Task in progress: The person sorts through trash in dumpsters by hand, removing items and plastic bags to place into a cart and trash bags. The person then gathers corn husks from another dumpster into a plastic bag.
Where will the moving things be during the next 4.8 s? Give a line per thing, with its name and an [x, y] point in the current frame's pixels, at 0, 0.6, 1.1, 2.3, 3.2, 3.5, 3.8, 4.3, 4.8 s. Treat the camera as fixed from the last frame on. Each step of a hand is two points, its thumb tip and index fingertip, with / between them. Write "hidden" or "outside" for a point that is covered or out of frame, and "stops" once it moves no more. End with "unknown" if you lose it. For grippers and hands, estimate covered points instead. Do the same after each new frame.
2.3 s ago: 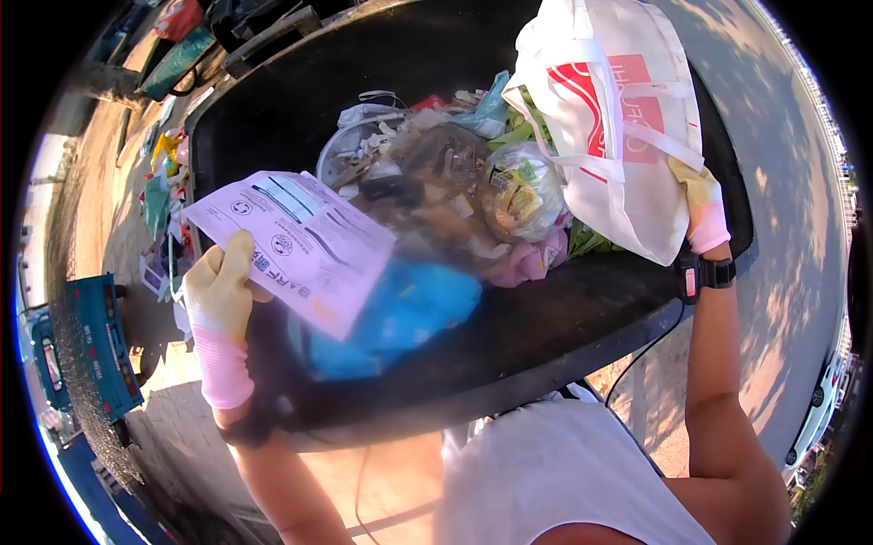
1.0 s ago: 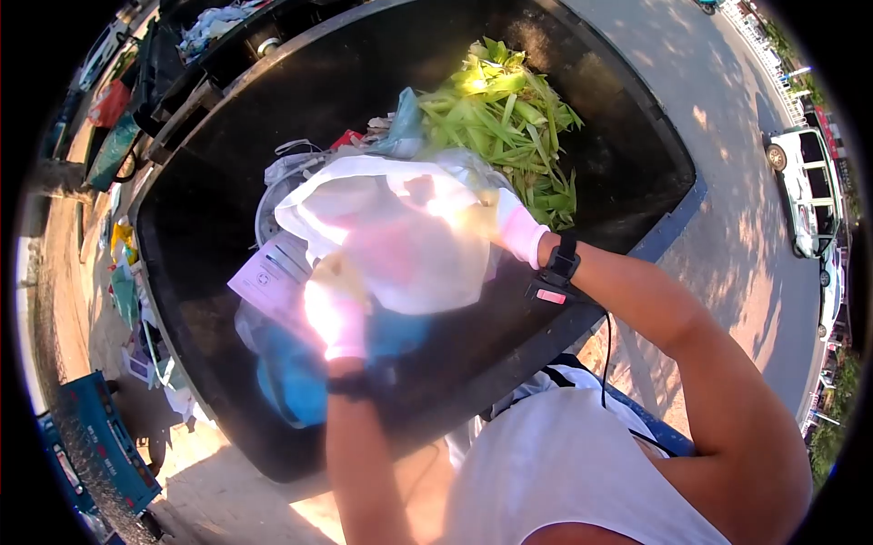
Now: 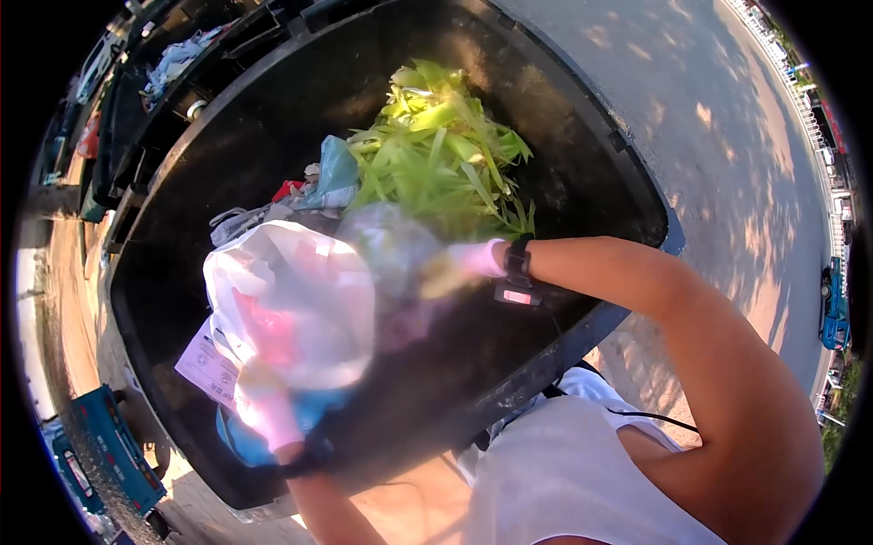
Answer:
white tote bag with red print: [293, 302] [316, 297] [307, 281] [334, 261] [323, 272] [305, 274] [306, 280] [311, 291] [313, 292]
bunch of green corn husks: [436, 136] [436, 136] [430, 138] [404, 106] [338, 301] [306, 316] [304, 308] [314, 303] [318, 304]
left hand: [259, 362]/[257, 361] [272, 340]/[273, 343] [268, 319]/[268, 330] [278, 298]/[285, 309] [283, 331]/[283, 334] [248, 353]/[251, 357] [261, 352]/[259, 352] [250, 360]/[248, 351] [262, 347]/[263, 352]
right hand: [424, 297]/[430, 277] [428, 135]/[443, 85] [445, 136]/[442, 126] [453, 56]/[409, 54] [303, 302]/[302, 292] [271, 282]/[271, 283] [304, 361]/[277, 332] [280, 333]/[268, 316] [331, 244]/[340, 239]

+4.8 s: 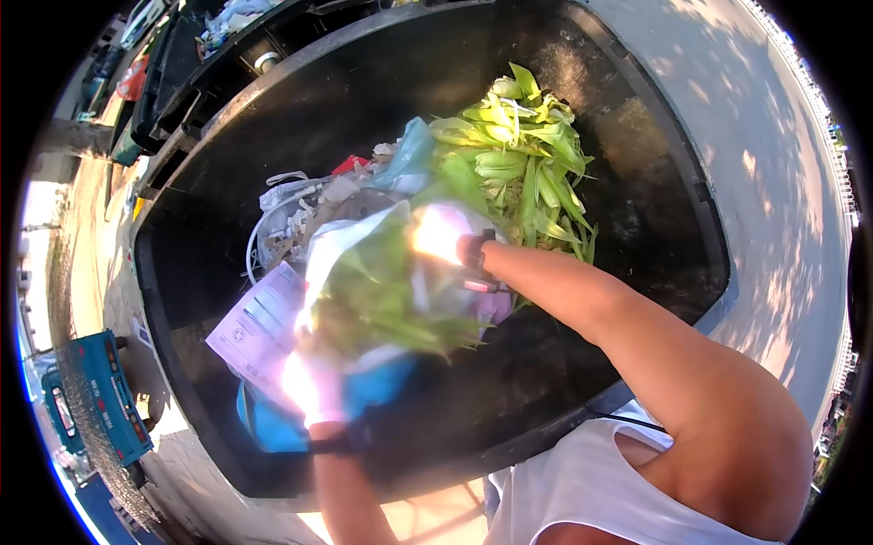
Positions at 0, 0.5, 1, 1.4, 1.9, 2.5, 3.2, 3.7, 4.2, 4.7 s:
white tote bag with red print: [368, 279] [363, 283] [352, 292] [350, 294] [358, 291] [355, 291] [355, 291] [355, 291] [355, 291] [321, 253]
bunch of green corn husks: [375, 293] [361, 294] [348, 295] [348, 292] [354, 287] [349, 285] [349, 285] [349, 285] [349, 285] hidden
bunch of green corn husks: [516, 147] [516, 147] [516, 147] [507, 150] [502, 147] [507, 169] [490, 177] [484, 175] [501, 168] [399, 266]
left hand: [319, 335]/[316, 339] [303, 328]/[298, 324] [318, 324]/[277, 319] [339, 315]/[299, 301] [346, 331]/[307, 308] [519, 235]/[492, 225] [514, 197]/[502, 202] [494, 206]/[499, 217] [432, 245]/[406, 214] [315, 270]/[304, 263]
right hand: [411, 235]/[420, 230] [408, 229]/[408, 215] [485, 111]/[501, 73] [510, 181]/[510, 143] [537, 174]/[534, 158] [544, 175]/[557, 160] [521, 209]/[515, 189] [511, 232]/[514, 229] [548, 174]/[540, 172] [478, 258]/[456, 237]

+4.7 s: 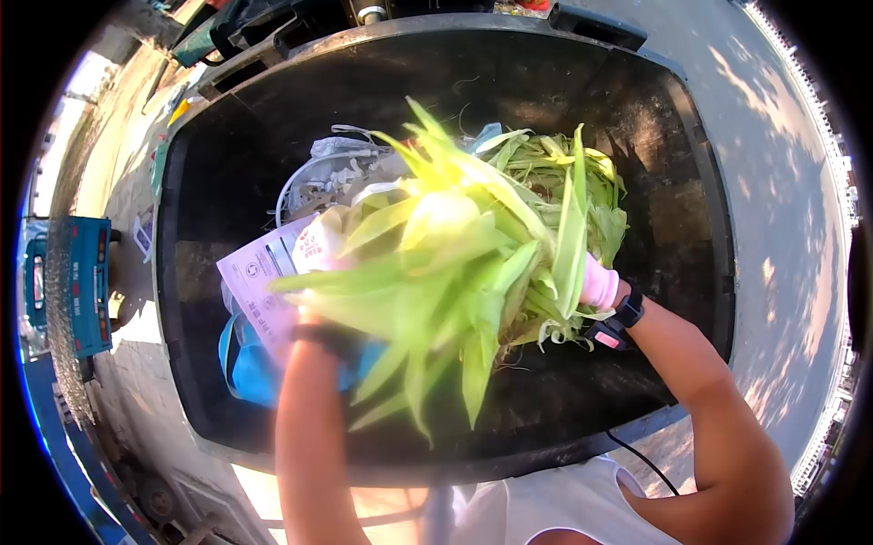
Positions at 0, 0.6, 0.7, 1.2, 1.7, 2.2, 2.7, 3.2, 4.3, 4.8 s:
white tote bag with red print: [362, 218] [374, 230] [382, 227] [374, 246] [370, 262] [375, 255] [376, 264] [372, 244] [359, 270] [359, 269]
bunch of green corn husks: [457, 259] [399, 275] [406, 275] [379, 291] [360, 299] [389, 289] [365, 303] [383, 261] [388, 282] [386, 280]
left hand: [366, 232]/[353, 221] [373, 247]/[370, 244] [375, 256]/[372, 252] [334, 265]/[336, 252] [305, 237]/[298, 233] [336, 305]/[315, 306] [330, 310]/[323, 312] [332, 294]/[320, 307] [336, 295]/[331, 304] [329, 299]/[330, 301]
right hand: [533, 278]/[520, 251] [407, 241]/[400, 242] [398, 263]/[404, 251] [347, 298]/[348, 280] [358, 253]/[372, 223] [447, 318]/[459, 292] [362, 284]/[365, 283] [343, 280]/[353, 275] [537, 217]/[562, 200] [567, 226]/[568, 220]

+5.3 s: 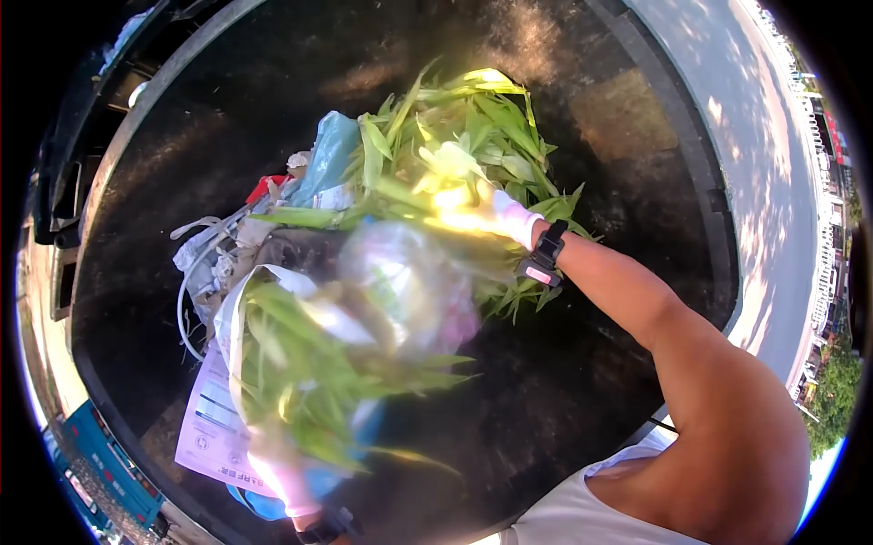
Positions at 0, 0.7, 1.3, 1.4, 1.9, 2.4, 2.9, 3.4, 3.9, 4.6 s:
white tote bag with red print: [291, 347] [289, 346] [293, 354] [292, 354] [280, 371] [269, 403] [256, 386] [241, 424] [253, 412] [257, 378]
bunch of green corn husks: [310, 371] [309, 369] [312, 377] [312, 376] [314, 393] [313, 420] hidden hidden hidden hidden
bunch of green corn husks: [447, 170] [432, 163] [460, 158] [464, 160] [552, 151] [519, 306] [299, 383] [291, 384] [297, 368] [295, 359]
left hand: [274, 425]/[274, 421] [280, 435]/[276, 421] [282, 424]/[283, 434] [284, 428]/[284, 437] [276, 438]/[279, 445] [263, 440]/[268, 440] [261, 431]/[252, 425] [230, 432]/[235, 432] [243, 427]/[249, 431] [221, 403]/[224, 406]
right hand: [450, 213]/[458, 183] [437, 192]/[448, 146] [474, 181]/[479, 157] [500, 185]/[502, 155] [607, 180]/[608, 155] [582, 389]/[555, 320] [321, 412]/[320, 382] [344, 392]/[294, 363] [302, 398]/[289, 380] [309, 411]/[307, 404]

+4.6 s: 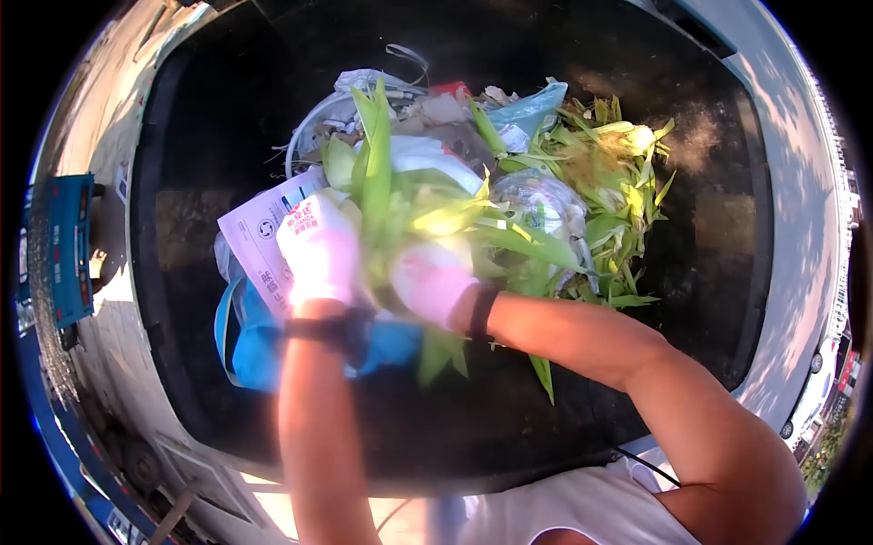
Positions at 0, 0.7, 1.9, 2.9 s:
white tote bag with red print: [416, 204] [416, 215] [188, 516] [181, 495]
bunch of green corn husks: [430, 225] [430, 246] outside [192, 502]
left hand: [349, 201]/[336, 210] [383, 239]/[346, 233] unknown
right hand: [404, 281]/[401, 275] [457, 254]/[448, 222] [680, 166]/[661, 50] [179, 464]/[181, 456]

